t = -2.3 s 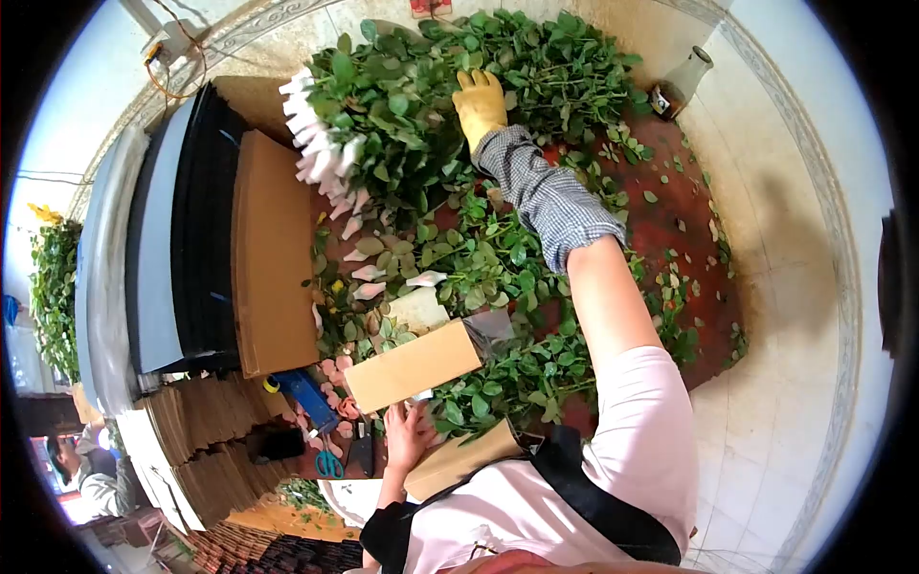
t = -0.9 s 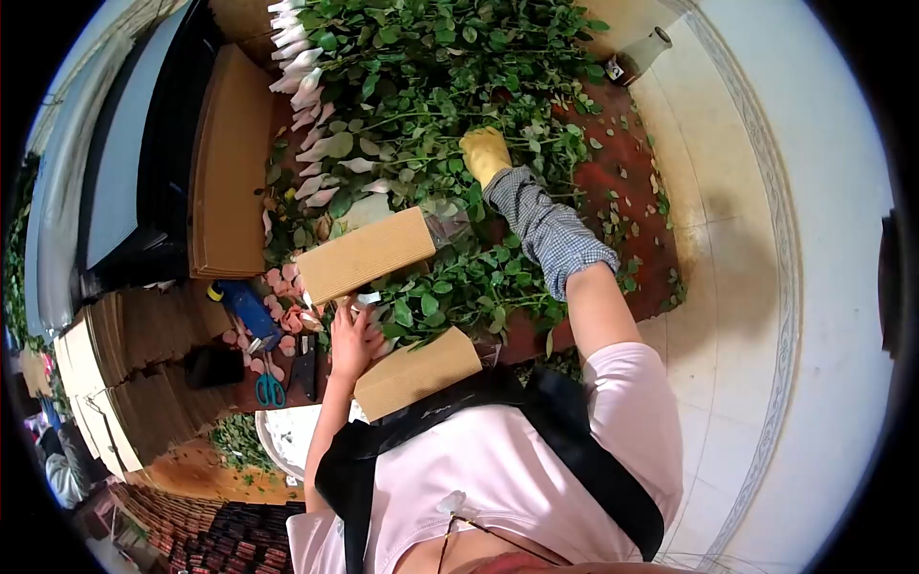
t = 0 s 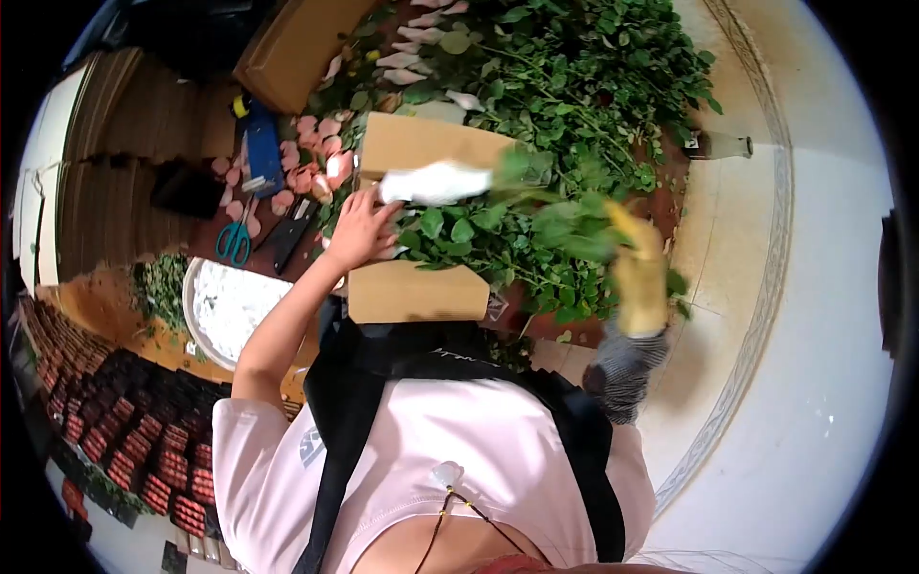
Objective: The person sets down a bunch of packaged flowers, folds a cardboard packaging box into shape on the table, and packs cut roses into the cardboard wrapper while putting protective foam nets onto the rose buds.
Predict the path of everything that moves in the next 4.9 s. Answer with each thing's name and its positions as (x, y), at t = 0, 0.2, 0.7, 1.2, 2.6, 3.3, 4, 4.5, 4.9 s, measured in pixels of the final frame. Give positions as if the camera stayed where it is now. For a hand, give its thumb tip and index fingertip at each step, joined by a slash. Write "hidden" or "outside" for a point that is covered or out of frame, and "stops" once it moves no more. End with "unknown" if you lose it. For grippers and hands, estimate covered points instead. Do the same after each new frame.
long-stemmed pink rose: (557, 198) (487, 226) (482, 223) (487, 213) (472, 211) (472, 211) (472, 211) hidden hidden
white foam bud net: hidden hidden (392, 254) (392, 254) (378, 244) (329, 204) hidden hidden hidden
white foam bud net: hidden hidden (387, 238) (387, 238) (387, 238) (387, 238) (347, 216) hidden hidden
white foam bud net: hidden hidden hidden hidden (386, 209) (386, 209) (386, 209) (391, 210) (343, 224)
white foam bud net: (435, 182) (383, 193) stops
left hand: (387, 238)/(397, 203) (391, 239)/(392, 207) (394, 257)/(396, 203) (393, 256)/(397, 202) (373, 259)/(353, 259) (300, 213)/(302, 232) (330, 215)/(335, 219) (383, 210)/(371, 209) (351, 216)/(345, 216)
right hand: (621, 245)/(610, 201) (495, 239)/(496, 236) (498, 236)/(503, 219) (491, 238)/(505, 206) (412, 255)/(413, 252) (413, 247)/(412, 244) (413, 227)/(417, 228) (413, 218)/(425, 209) (413, 214)/(421, 205)

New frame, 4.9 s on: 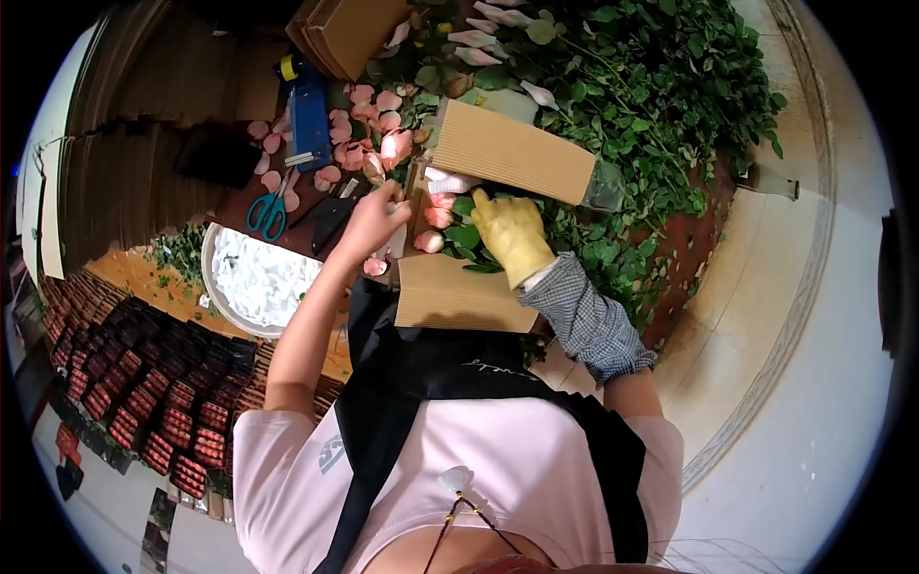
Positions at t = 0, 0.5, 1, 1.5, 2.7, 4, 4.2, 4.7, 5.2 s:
white foam bud net: (449, 185) (449, 185) (449, 185) (345, 244) hidden hidden hidden hidden hidden
white foam bud net: (439, 174) (445, 176) (386, 194) (339, 293) hidden hidden hidden hidden hidden
left hand: (405, 205)/(397, 203) (432, 188)/(427, 180) (363, 188)/(359, 201) (343, 247)/(336, 253) (404, 221)/(411, 214) (459, 252)/(450, 246) (460, 249)/(450, 240) (461, 243)/(451, 225) (462, 248)/(454, 228)
right hand: (472, 211)/(481, 202) (484, 202)/(487, 199) (476, 194)/(486, 181) (481, 186)/(490, 175) (448, 225)/(460, 225) (453, 216)/(461, 210) (453, 219)/(457, 214) (463, 210)/(465, 194) (475, 203)/(477, 196)

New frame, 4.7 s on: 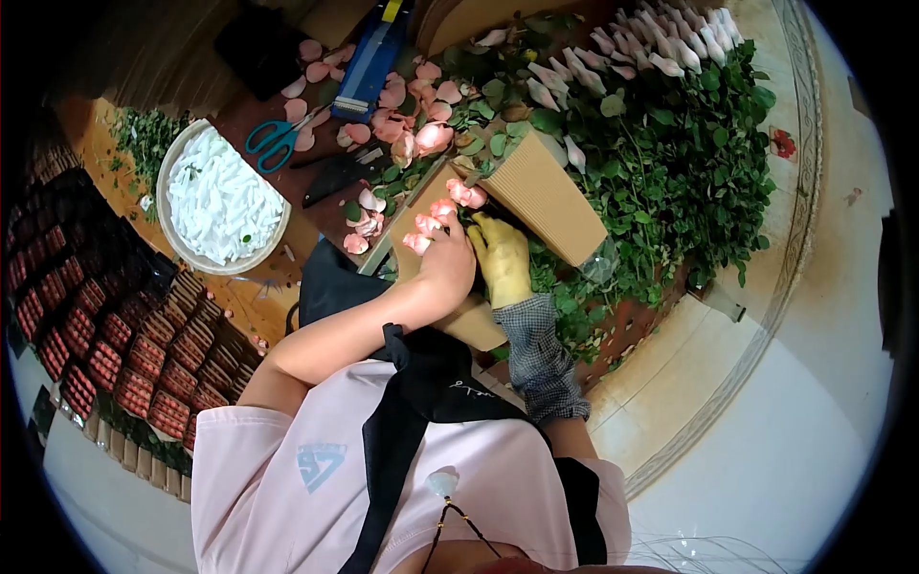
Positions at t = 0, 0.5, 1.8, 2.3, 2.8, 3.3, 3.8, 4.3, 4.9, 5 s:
large corrugated cardboard sheet: (469, 18) (469, 18) (469, 18) (469, 18) (469, 18) (805, 248) (537, 209) (522, 187) stops
left hand: (454, 256)/(449, 235) (453, 261)/(453, 240) (435, 185)/(432, 171) (455, 250)/(447, 235) (463, 248)/(454, 238) (466, 256)/(466, 236) (413, 229)/(401, 225) (354, 96)/(347, 100) (348, 5)/(336, 1) (345, 5)/(328, 6)
right hand: (472, 227)/(477, 213) (477, 224)/(480, 217) (473, 210)/(469, 183) (488, 251)/(487, 216) (483, 22)/(516, 29) (829, 308)/(830, 290) (472, 293)/(490, 239) (445, 261)/(469, 204) stops

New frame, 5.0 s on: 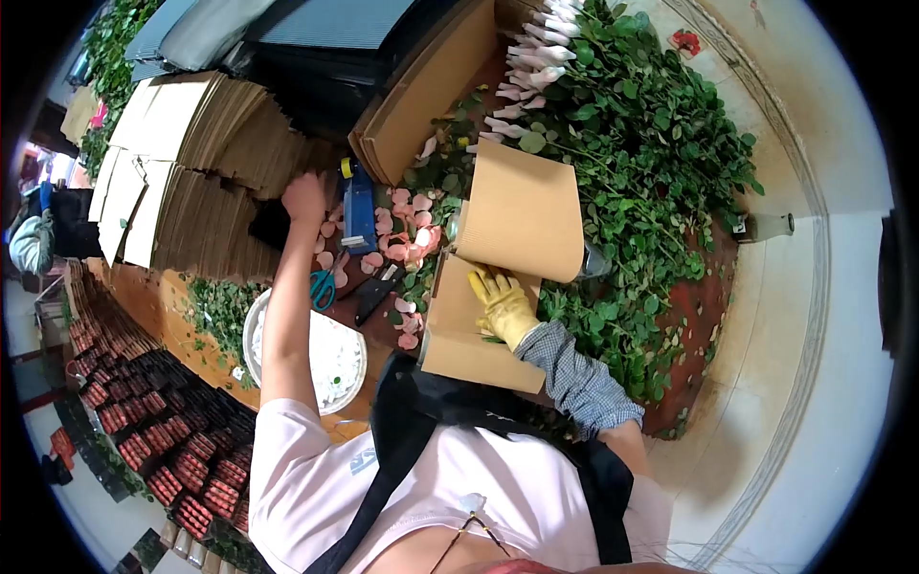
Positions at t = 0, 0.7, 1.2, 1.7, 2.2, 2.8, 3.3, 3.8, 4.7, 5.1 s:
long-stemmed rose with netted bud: hidden hidden hidden hidden hidden (666, 183) (648, 155) (601, 318) (558, 344) (558, 344)
long-stemmed rose with netted bud: hidden hidden hidden hidden hidden hidden hidden hidden (596, 182) (579, 314)
left hand: (320, 178)/(310, 182) (462, 287)/(448, 299) (449, 274)/(432, 271) (442, 273)/(432, 277) (470, 316)/(468, 305) (469, 312)/(464, 305) (469, 316)/(466, 307) (466, 302)/(466, 303) (469, 327)/(476, 319) (460, 325)/(467, 316)
right hand: (478, 325)/(475, 274) (491, 317)/(487, 297) (475, 305)/(468, 267) (477, 315)/(473, 271) (483, 305)/(471, 283) (581, 210)/(575, 181) (644, 160)/(648, 156) (623, 322)/(619, 322) (586, 177)/(586, 168) (614, 321)/(603, 309)

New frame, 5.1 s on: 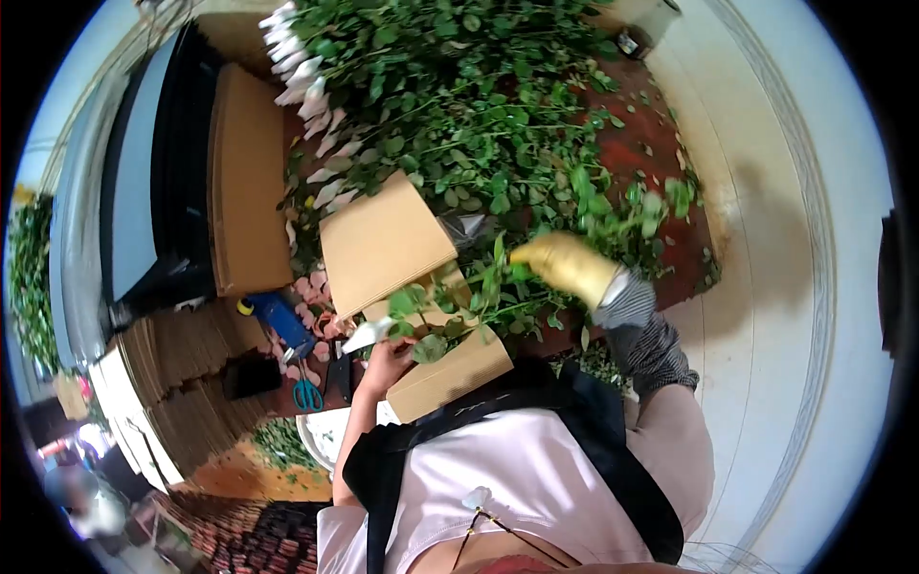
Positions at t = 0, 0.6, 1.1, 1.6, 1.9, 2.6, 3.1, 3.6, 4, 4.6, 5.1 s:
long-stemmed rose with netted bud: (505, 268) (517, 294) (506, 297) (506, 297) hidden hidden hidden hidden hidden hidden hidden
long-stemmed rose with netted bud: hidden hidden (457, 113) (488, 131) (515, 267) (524, 297) (505, 294) (505, 294) hidden hidden hidden
long-stemmed rose with netted bud: hidden hidden hidden hidden hidden (513, 184) (517, 175) (546, 276) (537, 295) (543, 285) (518, 281)
left hand: (413, 353)/(414, 341) (412, 348)/(418, 330) (412, 344)/(418, 328) (410, 347)/(414, 332) (409, 345)/(413, 330) (412, 344)/(408, 331) (413, 343)/(407, 327) (410, 346)/(408, 324) (410, 344)/(407, 328) (411, 343)/(403, 314) (413, 340)/(402, 312)
right hand: (534, 257)/(512, 256) (539, 262)/(530, 242) (466, 130)/(468, 122) (567, 111)/(557, 82) (568, 237)/(557, 224) (560, 288)/(556, 266) (527, 204)/(529, 179) (576, 276)/(562, 263) (550, 295)/(541, 283) (554, 278)/(545, 254) (492, 190)/(488, 151)

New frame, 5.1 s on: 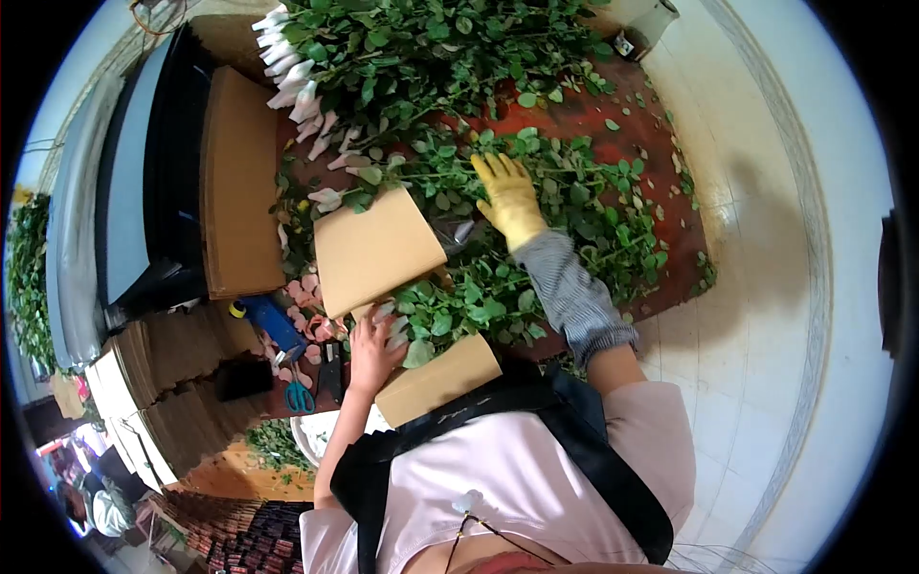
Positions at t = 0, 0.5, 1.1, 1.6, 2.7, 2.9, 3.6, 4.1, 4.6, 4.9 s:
long-stemmed rose with netted bud: (488, 172) (523, 105) (518, 121) (491, 130) (495, 282) (491, 293) (501, 290) (490, 295) hidden hidden
left hand: (402, 344)/(391, 316) (404, 343)/(393, 316) (404, 345)/(393, 316) (402, 343)/(389, 315) (385, 325)/(382, 316) (389, 332)/(380, 319) (393, 347)/(386, 329) (375, 315)/(359, 307) (362, 351)/(367, 355) (384, 358)/(382, 370)
right hand: (482, 194)/(477, 155) (505, 100)/(496, 88) (489, 113)/(486, 103) (501, 132)/(498, 125) (498, 292)/(492, 283) (506, 281)/(500, 261) (491, 280)/(485, 260) (478, 281)/(477, 264) (406, 361)/(377, 335) (430, 346)/(436, 338)

